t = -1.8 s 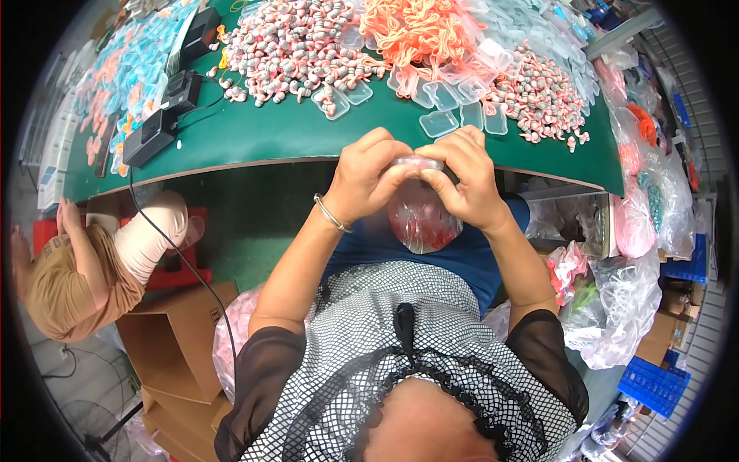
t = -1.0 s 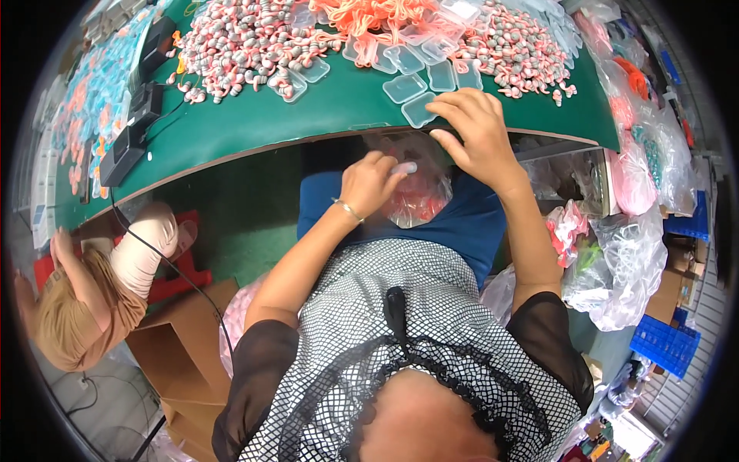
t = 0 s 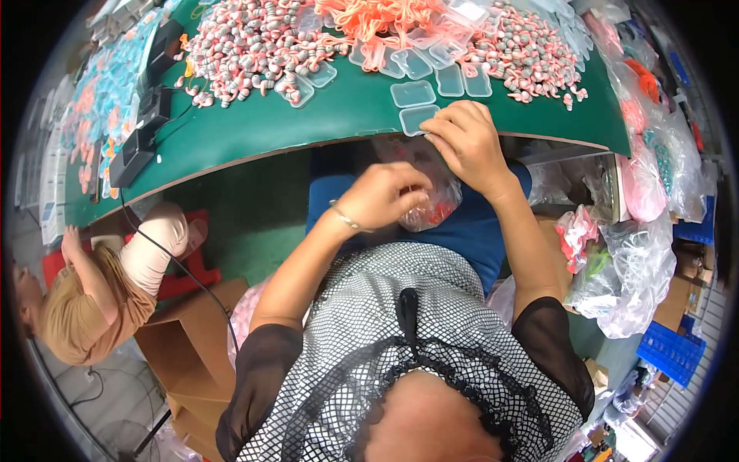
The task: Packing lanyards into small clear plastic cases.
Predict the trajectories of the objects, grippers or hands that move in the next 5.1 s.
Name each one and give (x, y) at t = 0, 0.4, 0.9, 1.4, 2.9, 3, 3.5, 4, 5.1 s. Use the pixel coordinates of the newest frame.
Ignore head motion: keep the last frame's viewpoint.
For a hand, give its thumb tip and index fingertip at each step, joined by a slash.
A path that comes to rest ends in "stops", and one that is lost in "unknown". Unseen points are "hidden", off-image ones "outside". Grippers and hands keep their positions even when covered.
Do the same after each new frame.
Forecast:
bundled orange lanyard: hidden hidden hidden hidden hidden (379, 28) (419, 90) (408, 117) hidden
gray and pink earplug: hidden hidden (300, 81) (346, 109) (410, 116) (409, 115) (409, 122) (406, 126) hidden
gray and pink earplug: hidden hidden hidden (513, 95) (423, 113) (424, 112) (423, 120) (420, 125) hidden
left hand: (422, 199)/(426, 187) (299, 95)/(292, 88) (300, 88)/(293, 84) (345, 114)/(348, 103) (408, 120)/(402, 105) (413, 124)/(403, 100) (412, 139)/(403, 107) (410, 141)/(401, 111) (409, 129)/(406, 106)
right hand: (432, 136)/(430, 127) (425, 133)/(422, 124) (467, 120)/(465, 113) (515, 105)/(515, 95) (405, 46)/(395, 39) (388, 34)/(377, 29) (428, 101)/(422, 90) (433, 119)/(419, 111) (423, 133)/(422, 108)

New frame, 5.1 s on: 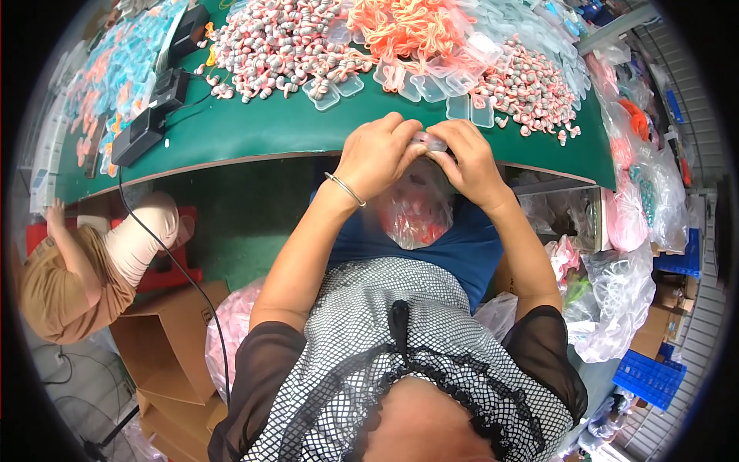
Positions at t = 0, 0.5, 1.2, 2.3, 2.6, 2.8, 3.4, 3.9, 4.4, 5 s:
small clear plastic case: (428, 141) (428, 159) hidden hidden hidden hidden hidden hidden hidden hidden
small clear plastic case: (420, 88) (420, 88) (401, 109) (406, 124) stops
small clear plastic case: (455, 83) (455, 83) (451, 93) (452, 103) stops
gray and pink earplug: hidden hidden hidden hidden hidden hidden (355, 76) (371, 113) (362, 107) (368, 109)
left hand: (418, 151)/(418, 129) (425, 169)/(412, 159) (386, 172)/(387, 166) (380, 85)/(382, 83) (341, 88)/(342, 76) (327, 89)/(325, 80) (354, 80)/(344, 77) (364, 119)/(366, 115) (349, 113)/(358, 103) (341, 119)/(347, 111)
right hand: (430, 155)/(433, 133) (432, 125)/(434, 107) (411, 136)/(423, 128) (470, 114)/(474, 113) (495, 123)/(499, 123) (492, 125)/(496, 124) (516, 129)/(519, 126) (494, 116)/(497, 110) (503, 128)/(502, 119) (500, 130)/(503, 126)

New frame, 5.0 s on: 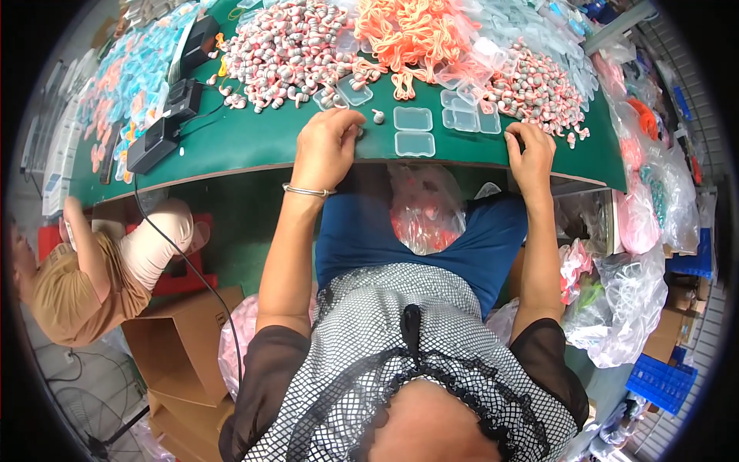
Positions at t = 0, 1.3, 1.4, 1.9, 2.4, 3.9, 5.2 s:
small clear plastic case: (413, 131) (415, 134) (415, 135) (413, 133) (415, 132) (441, 197) hidden
small clear plastic case: (460, 110) (460, 110) (460, 110) (460, 110) hidden (454, 108) (430, 109)
bundled orange lanyard: (408, 85) (407, 86) (406, 85) (415, 133) (417, 138) hidden hidden
gray and pink earplug: (359, 131) (410, 144) (410, 144) (409, 146) (410, 147) hidden hidden
gray and pink earplug: (512, 134) (421, 147) (421, 148) (422, 147) (423, 147) hidden hidden
left hand: (352, 127)/(357, 119) (410, 159)/(406, 133) (410, 160)/(406, 135) (414, 161)/(405, 133) (412, 157)/(406, 131) (438, 209)/(429, 198) (375, 126)/(372, 118)
right hand: (509, 135)/(512, 130) (416, 96)/(416, 87) (412, 90)/(411, 81) (435, 135)/(432, 129) (434, 119)/(427, 108) (456, 130)/(454, 121) (453, 89)/(447, 73)

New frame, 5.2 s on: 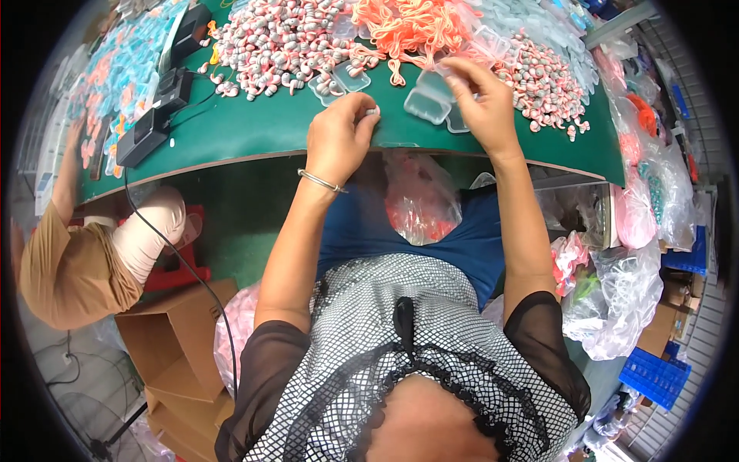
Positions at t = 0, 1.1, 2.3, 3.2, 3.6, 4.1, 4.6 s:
small clear plastic case: (431, 97) (413, 119) stops
bundled orange lanyard: (396, 73) (396, 73) (396, 73) (398, 69) (408, 121) stops
gray and pink earplug: (373, 112) (372, 126) hidden (405, 133) stops
gray and pink earplug: hidden (490, 95) hidden (417, 133) stops
left hand: (373, 114)/(369, 105) (371, 124)/(368, 121) (409, 131)/(404, 123) (404, 148)/(398, 119) (404, 150)/(396, 119) (404, 150)/(394, 120) (404, 149)/(397, 114)
right hand: (455, 77)/(448, 61) (493, 102)/(494, 93) (426, 132)/(423, 126) (397, 76)/(401, 69) (426, 124)/(424, 116) (432, 100)/(419, 88) (427, 102)/(421, 93)

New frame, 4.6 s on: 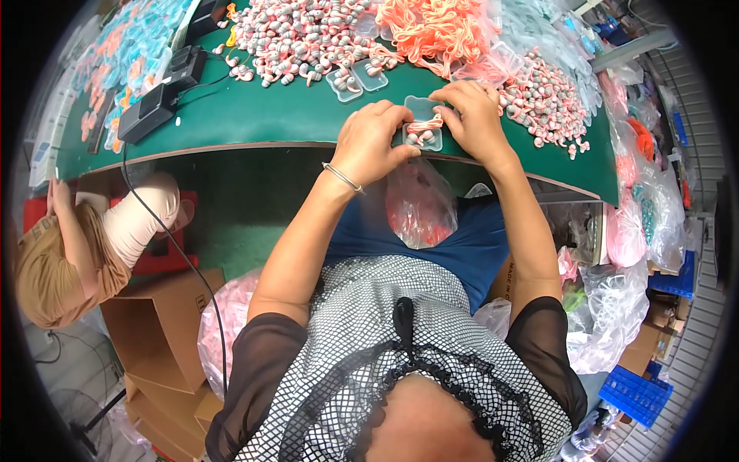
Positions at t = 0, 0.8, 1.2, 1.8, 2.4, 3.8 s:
small clear plastic case: (423, 124) (420, 140) (440, 192) hidden hidden hidden
small clear plastic case: (486, 123) (486, 123) (478, 123) (460, 124) (447, 125) (444, 125)
gray and pink earplug: hidden hidden hidden hidden (373, 100) (420, 121)
left hand: (412, 152)/(409, 117) (415, 146)/(408, 133) (437, 199)/(430, 187) (369, 115)/(371, 94) (374, 108)/(373, 94) (412, 120)/(410, 112)
right hand: (438, 108)/(433, 98) (428, 149)/(429, 131) (475, 143)/(478, 126) (468, 139)/(463, 127) (479, 128)/(473, 121) (501, 102)/(502, 95)

